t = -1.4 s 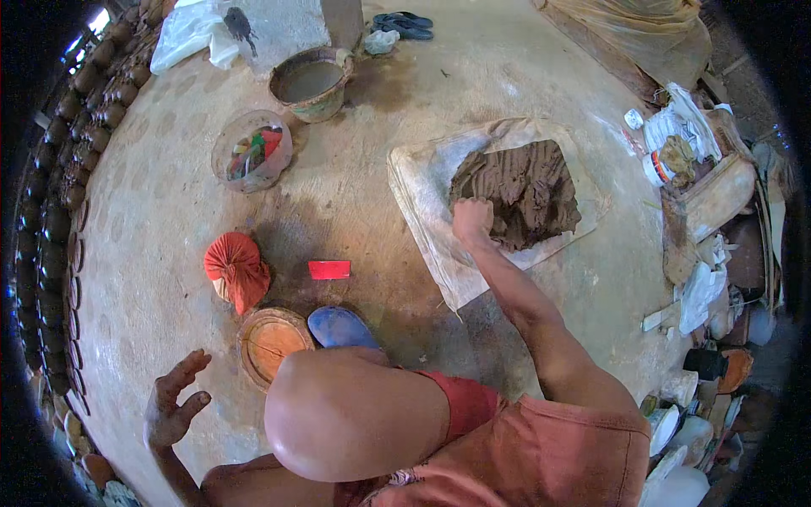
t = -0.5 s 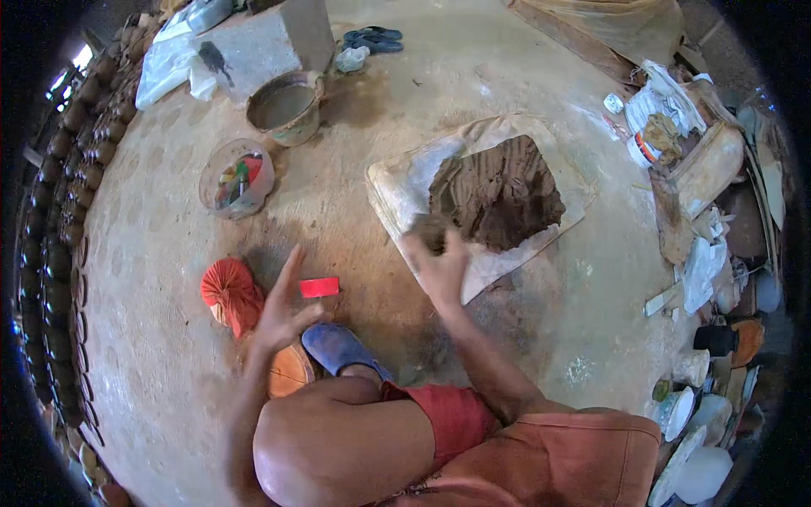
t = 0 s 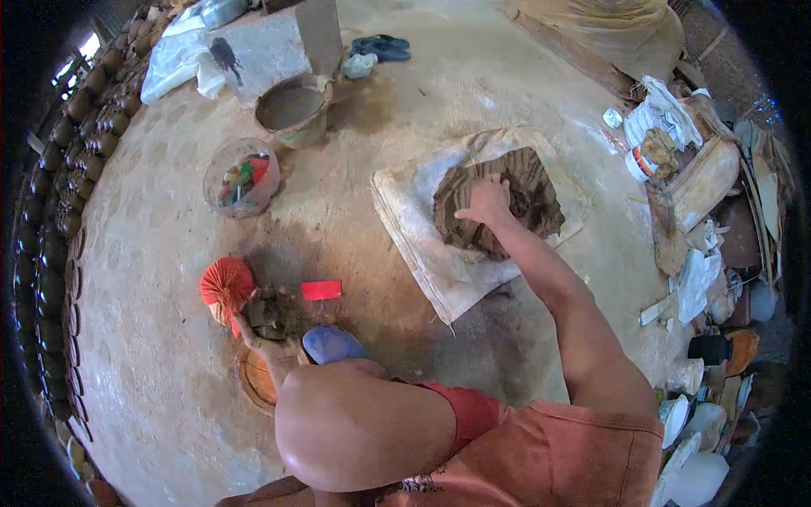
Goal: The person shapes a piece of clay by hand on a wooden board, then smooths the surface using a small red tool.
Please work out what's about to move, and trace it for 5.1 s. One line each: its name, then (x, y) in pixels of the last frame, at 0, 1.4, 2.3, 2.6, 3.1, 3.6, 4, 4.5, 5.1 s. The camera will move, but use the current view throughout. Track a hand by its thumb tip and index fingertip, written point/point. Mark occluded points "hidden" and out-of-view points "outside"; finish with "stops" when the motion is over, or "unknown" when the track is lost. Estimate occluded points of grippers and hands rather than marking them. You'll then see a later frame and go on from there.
lump of brown clay: (272, 313) (272, 313) (249, 331) (252, 326) (230, 355) (240, 352) (245, 313) (199, 285) (179, 395)
left hand: (235, 314)/(260, 287) (235, 311)/(261, 280) (232, 331)/(252, 295) (232, 339)/(249, 298) (210, 383)/(206, 336) (220, 366)/(228, 329) (208, 335)/(218, 290) (164, 311)/(172, 265) (166, 430)/(150, 384)
right hand: (456, 211)/(478, 195) (522, 224)/(524, 230) (452, 251)/(459, 234) (456, 213)/(460, 210) (441, 228)/(453, 213) (455, 238)/(464, 223) (452, 198)/(473, 188) (204, 122)/(202, 119) (340, 274)/(337, 256)

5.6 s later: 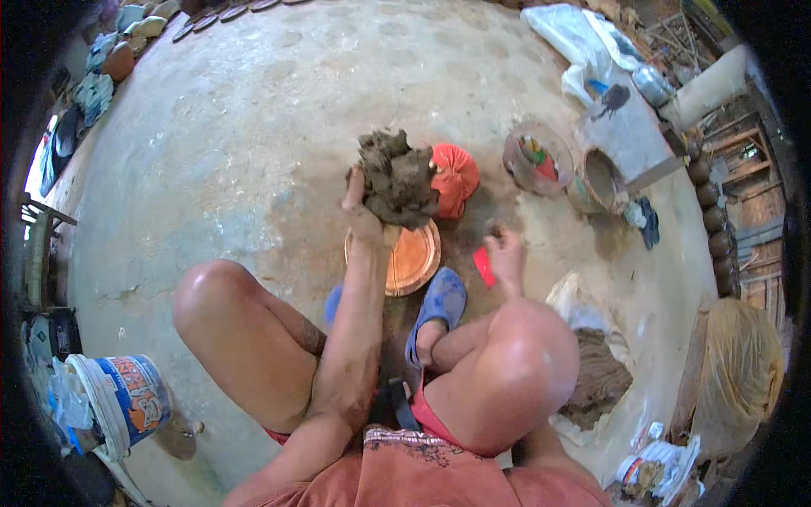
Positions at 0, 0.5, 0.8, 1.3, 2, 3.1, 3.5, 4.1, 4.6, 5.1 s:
lump of brown clay: (397, 179) (447, 194) (459, 194) (600, 250) (519, 232) (498, 260) (442, 255) (527, 290) (464, 250) (502, 243)
left hand: (349, 167)/(388, 143) (428, 176)/(446, 165) (441, 176)/(448, 161) (521, 223)/(544, 202) (461, 170)/(501, 148) (459, 184)/(518, 152) (415, 189)/(480, 165) (372, 169)/(467, 133) (400, 206)/(468, 184) (405, 264)/(453, 188)
right hand: (488, 238)/(494, 219) (642, 196)/(636, 165) (554, 164)/(557, 110) (664, 312)/(691, 264) (485, 250)/(578, 151) (519, 212)/(566, 135) (538, 224)/(613, 156) (653, 254)/(630, 142) (710, 323)/(717, 183) (614, 294)/(606, 188)

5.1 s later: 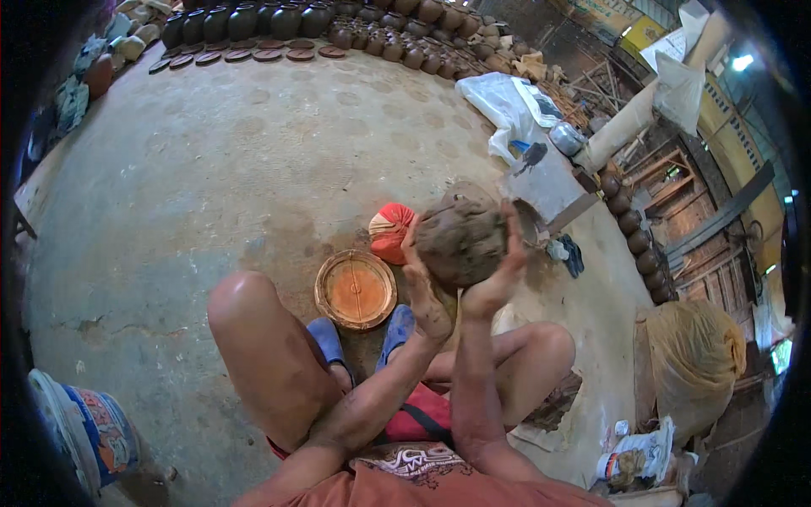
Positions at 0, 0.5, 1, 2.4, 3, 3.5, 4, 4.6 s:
lump of brown clay: (461, 241) (420, 248) (427, 266) (391, 284) (364, 256) (349, 271) (347, 279) (344, 281)
left hand: (399, 263)/(417, 220) (365, 225)/(415, 208) (418, 242)/(435, 217) (339, 244)/(343, 242) (344, 247)/(346, 264) (344, 239)/(357, 256) (343, 237)/(358, 246) (335, 241)/(345, 252)
right hand: (533, 263)/(519, 211) (637, 270)/(614, 180) (539, 250)/(550, 186) (398, 277)/(403, 267) (357, 265)/(374, 245) (372, 244)/(382, 229) (340, 261)/(348, 260) (344, 244)/(350, 246)

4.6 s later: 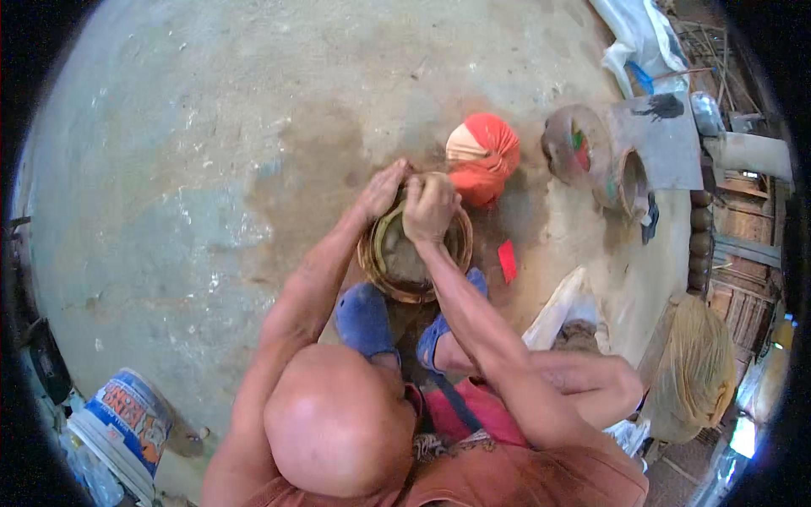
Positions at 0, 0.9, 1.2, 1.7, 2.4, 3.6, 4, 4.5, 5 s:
right hand: (415, 177)/(423, 180) (405, 206)/(425, 184) (405, 192)/(417, 171) (416, 169)/(433, 153) (447, 181)/(465, 179) (440, 194)/(460, 171) (425, 221)/(452, 193) (391, 221)/(407, 200) (407, 202)/(429, 181)

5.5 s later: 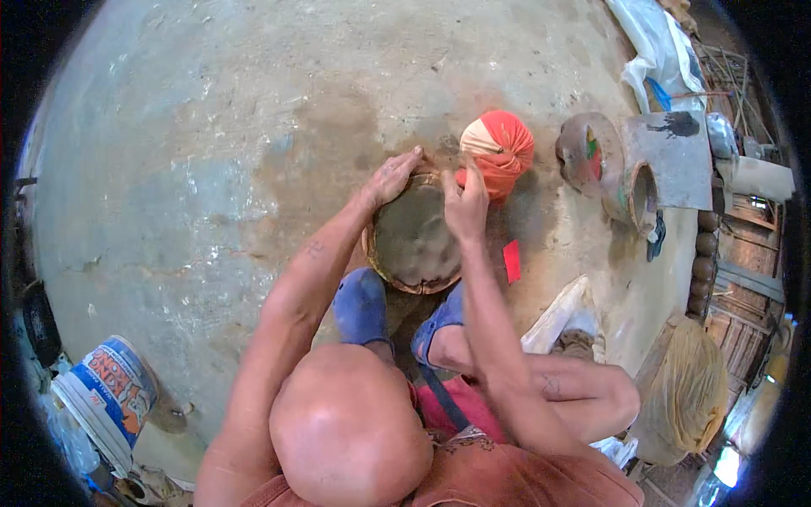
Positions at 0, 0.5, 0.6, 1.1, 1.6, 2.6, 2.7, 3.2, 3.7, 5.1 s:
lump of brown clay: (417, 233) (418, 240) (421, 243) (422, 238) (424, 235) (416, 235) (414, 235) (413, 232) (417, 233) (427, 246)
left hand: (422, 150)/(431, 163) (416, 149)/(430, 161) (420, 150)/(432, 161) (422, 153)/(429, 160) (436, 162)/(435, 163) (439, 176)/(439, 168) (434, 177)/(434, 169) (434, 174)/(435, 167) (434, 174)/(436, 168) (394, 232)/(371, 203)
right hand: (442, 175)/(462, 159) (413, 208)/(432, 171) (426, 198)/(437, 170) (426, 204)/(445, 184) (430, 204)/(456, 184) (445, 206)/(472, 211) (442, 214)/(466, 217) (449, 214)/(474, 229) (457, 218)/(480, 235) (398, 224)/(399, 180)

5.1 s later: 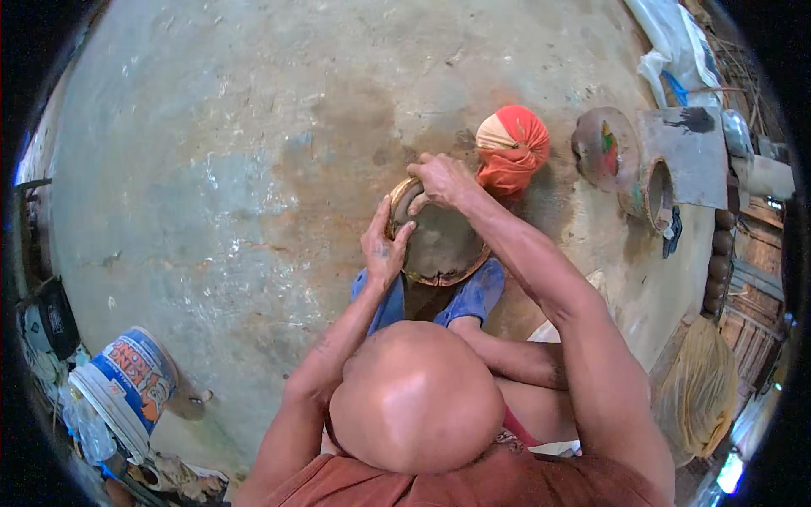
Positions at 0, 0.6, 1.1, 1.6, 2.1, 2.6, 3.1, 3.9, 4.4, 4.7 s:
lump of brown clay: (442, 237) (440, 234) (449, 227) (449, 237) (448, 220) (436, 219) stops
left hand: (410, 223)/(388, 195) (419, 244)/(382, 204) (422, 238)/(386, 200) (423, 244)/(388, 205) (420, 270)/(385, 203) (412, 274)/(375, 205) (412, 269)/(377, 203) (415, 268)/(383, 208) (410, 270)/(377, 204) (408, 269)/(373, 202)
right hand: (414, 216)/(414, 172) (417, 216)/(403, 179) (420, 203)/(405, 177) (407, 200)/(396, 191) (425, 231)/(480, 189) (406, 243)/(476, 223) (414, 253)/(486, 234) (422, 256)/(491, 229) (435, 258)/(500, 218) (433, 254)/(499, 215)

